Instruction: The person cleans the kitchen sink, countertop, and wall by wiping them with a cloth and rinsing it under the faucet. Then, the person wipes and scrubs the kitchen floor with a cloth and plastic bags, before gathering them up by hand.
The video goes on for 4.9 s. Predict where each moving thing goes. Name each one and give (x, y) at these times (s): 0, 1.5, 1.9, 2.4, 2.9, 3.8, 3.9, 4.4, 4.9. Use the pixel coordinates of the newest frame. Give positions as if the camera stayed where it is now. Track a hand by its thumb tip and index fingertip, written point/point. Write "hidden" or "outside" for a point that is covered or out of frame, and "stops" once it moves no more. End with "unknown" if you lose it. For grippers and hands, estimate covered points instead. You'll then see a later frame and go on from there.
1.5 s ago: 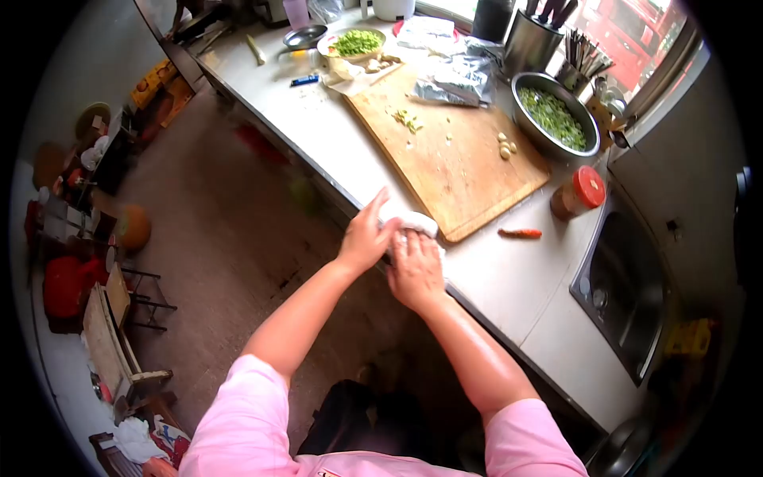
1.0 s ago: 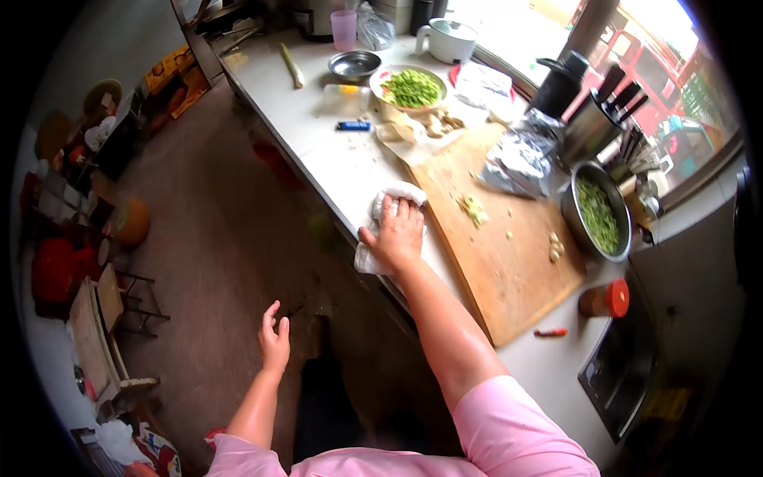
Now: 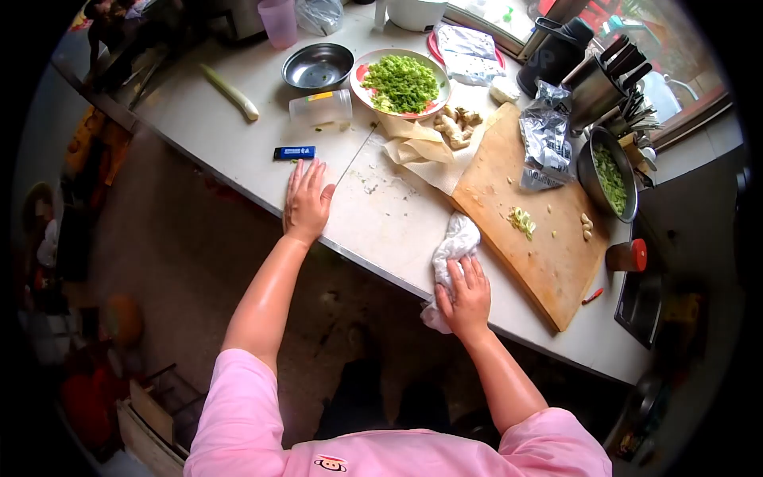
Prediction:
white cloth: (453, 260) (577, 352) (591, 333) (631, 370) (633, 369) (642, 326) (652, 330) (648, 293) (650, 265)
left hand: (333, 186)/(323, 165) (322, 188)/(306, 160) (562, 364)/(583, 349) (575, 359)/(586, 334) (573, 357)/(582, 331) (631, 354)/(639, 335) (645, 344)/(631, 331) (650, 297)/(647, 288) (651, 265)/(650, 257)
right hand: (440, 285)/(449, 260) (575, 363)/(582, 357) (578, 351)/(586, 340) (634, 365)/(638, 364) (636, 365)/(639, 367) (650, 320)/(647, 313) (661, 324)/(657, 318) (670, 276)/(673, 270) (678, 251)/(679, 245)

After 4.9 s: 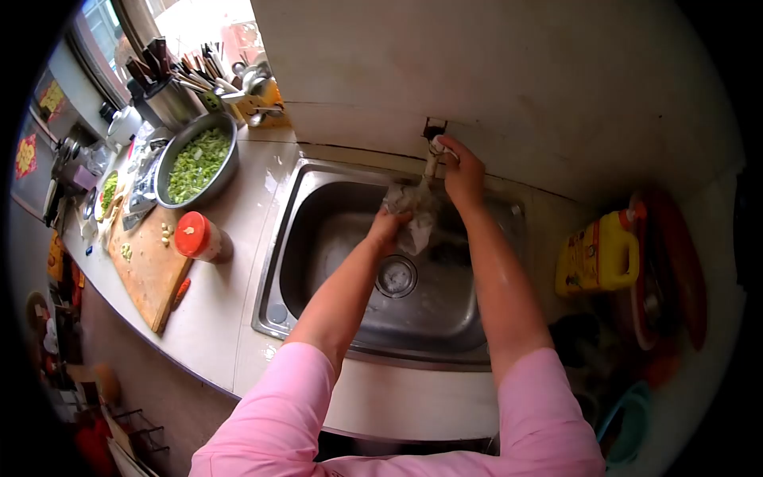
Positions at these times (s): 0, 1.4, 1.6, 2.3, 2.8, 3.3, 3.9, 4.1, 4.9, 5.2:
white cloth: (412, 215) (414, 197) (408, 200) (380, 241) (396, 262) (519, 273) (451, 186) (400, 168) (283, 238) outside
left hand: (411, 214)/(410, 200) (422, 185)/(418, 198) (418, 189)/(412, 197) (395, 226)/(396, 232) (380, 234)/(398, 238) (323, 321)/(324, 307) (322, 321)/(323, 310) (324, 322)/(324, 310) (317, 321)/(314, 309) (317, 321)/(313, 308)
right hand: (442, 153)/(444, 140) (426, 194)/(431, 191) (423, 192)/(428, 194) (400, 229)/(392, 230) (395, 273)/(415, 245) (509, 255)/(537, 249) (437, 181)/(449, 170) (380, 185)/(391, 165) (277, 250)/(267, 241) outside

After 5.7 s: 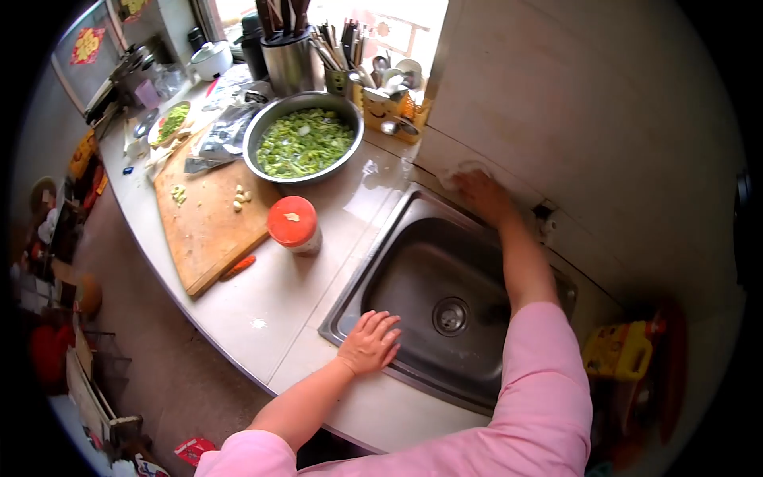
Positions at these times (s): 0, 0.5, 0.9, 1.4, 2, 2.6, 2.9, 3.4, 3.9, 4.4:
white cloth: (465, 179) (521, 90) (450, 176) (610, 158) (512, 295) (357, 288) (318, 351) (301, 371) (300, 376) (202, 349)
left hand: (396, 344)/(396, 329) (397, 345)/(398, 330) (392, 343)/(394, 327) (398, 344)/(400, 330) (394, 345)/(395, 331) (391, 374)/(391, 371) (228, 437)/(228, 430) (170, 426)/(169, 422) (142, 353)/(144, 350) (179, 337)/(189, 344)
right hand: (464, 193)/(457, 180) (509, 34)/(512, 14) (451, 190)/(443, 180) (613, 162)/(613, 147) (512, 308)/(504, 293) (319, 330)/(307, 318) (273, 394)/(258, 385) (254, 386)/(239, 370) (259, 376)/(251, 361) (176, 351)/(188, 347)

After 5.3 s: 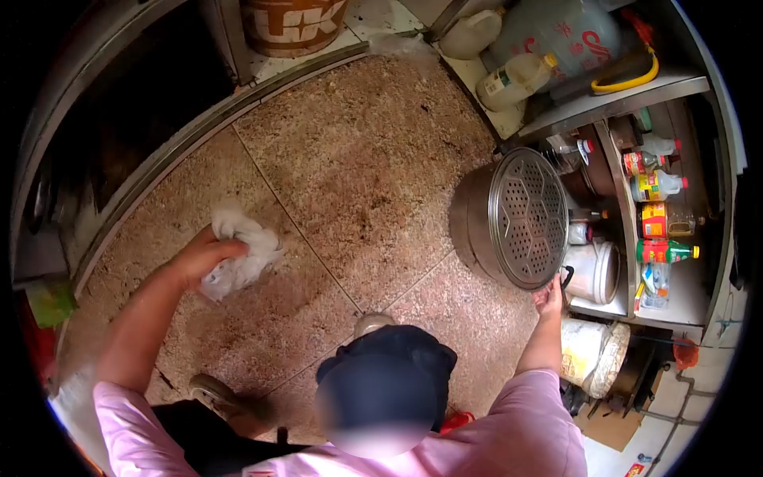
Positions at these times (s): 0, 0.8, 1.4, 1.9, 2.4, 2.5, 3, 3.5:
white cloth: (241, 253) (301, 300) (301, 300) (301, 300) (301, 300) (301, 300) (374, 271) (340, 205)
steel steamer pot: (513, 219) (512, 219) (429, 203) (134, 153) (143, 122) (143, 123) (149, 105) (149, 105)
left hand: (245, 250)/(247, 226) (440, 220)/(423, 214) (344, 243)/(345, 234) (71, 243)/(84, 235) (76, 159)/(79, 152) (78, 159)/(78, 155) (219, 218)/(223, 188) (163, 122)/(165, 74)
right hand: (561, 274)/(546, 276) (559, 289)/(559, 298) (522, 284)/(531, 286) (208, 122)/(214, 125) (171, 63)/(175, 60) (158, 129)/(184, 92) (372, 287)/(373, 268) (332, 231)/(331, 217)

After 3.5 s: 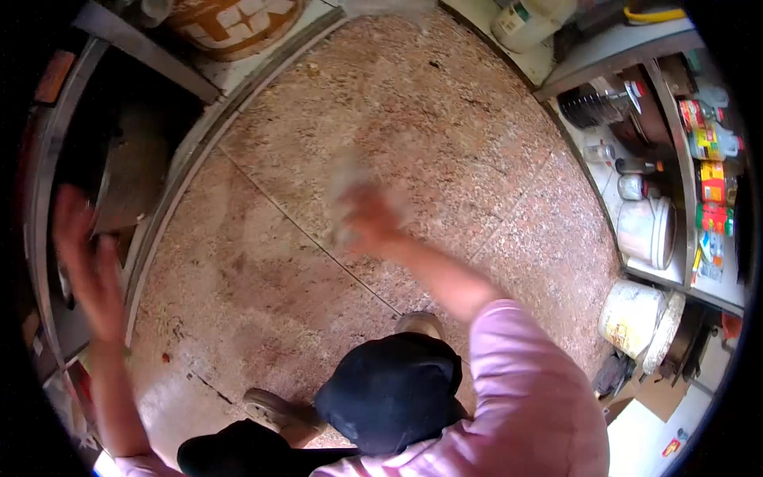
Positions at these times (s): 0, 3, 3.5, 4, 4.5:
white cloth: (358, 200) hidden (452, 93) (421, 206) (541, 212)

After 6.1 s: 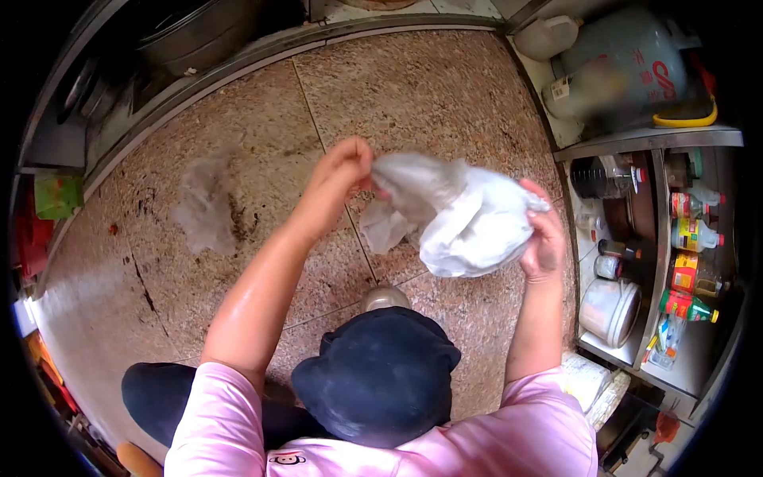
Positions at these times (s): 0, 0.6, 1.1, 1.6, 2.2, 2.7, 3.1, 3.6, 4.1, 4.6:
white cloth: (459, 217) (404, 183) (502, 230) (498, 189) (487, 204) (491, 95) (520, 151) (497, 80) (369, 57) (454, 104)
left hand: (373, 172)/(372, 170) (352, 205)/(345, 179) (402, 194)/(365, 144) (401, 196)/(358, 148) (404, 195)/(358, 149) (400, 199)/(356, 149) (402, 195)/(358, 152) (403, 197)/(359, 158) (401, 195)/(364, 155) (393, 187)/(369, 143)
right hand: (521, 214)/(517, 182) (368, 196)/(386, 167) (482, 217)/(511, 207) (473, 176)/(493, 163) (457, 210)/(475, 184) (469, 102)/(484, 83) (505, 144)/(529, 136) (484, 69)/(503, 62) (360, 61)/(351, 65) (456, 104)/(453, 85)

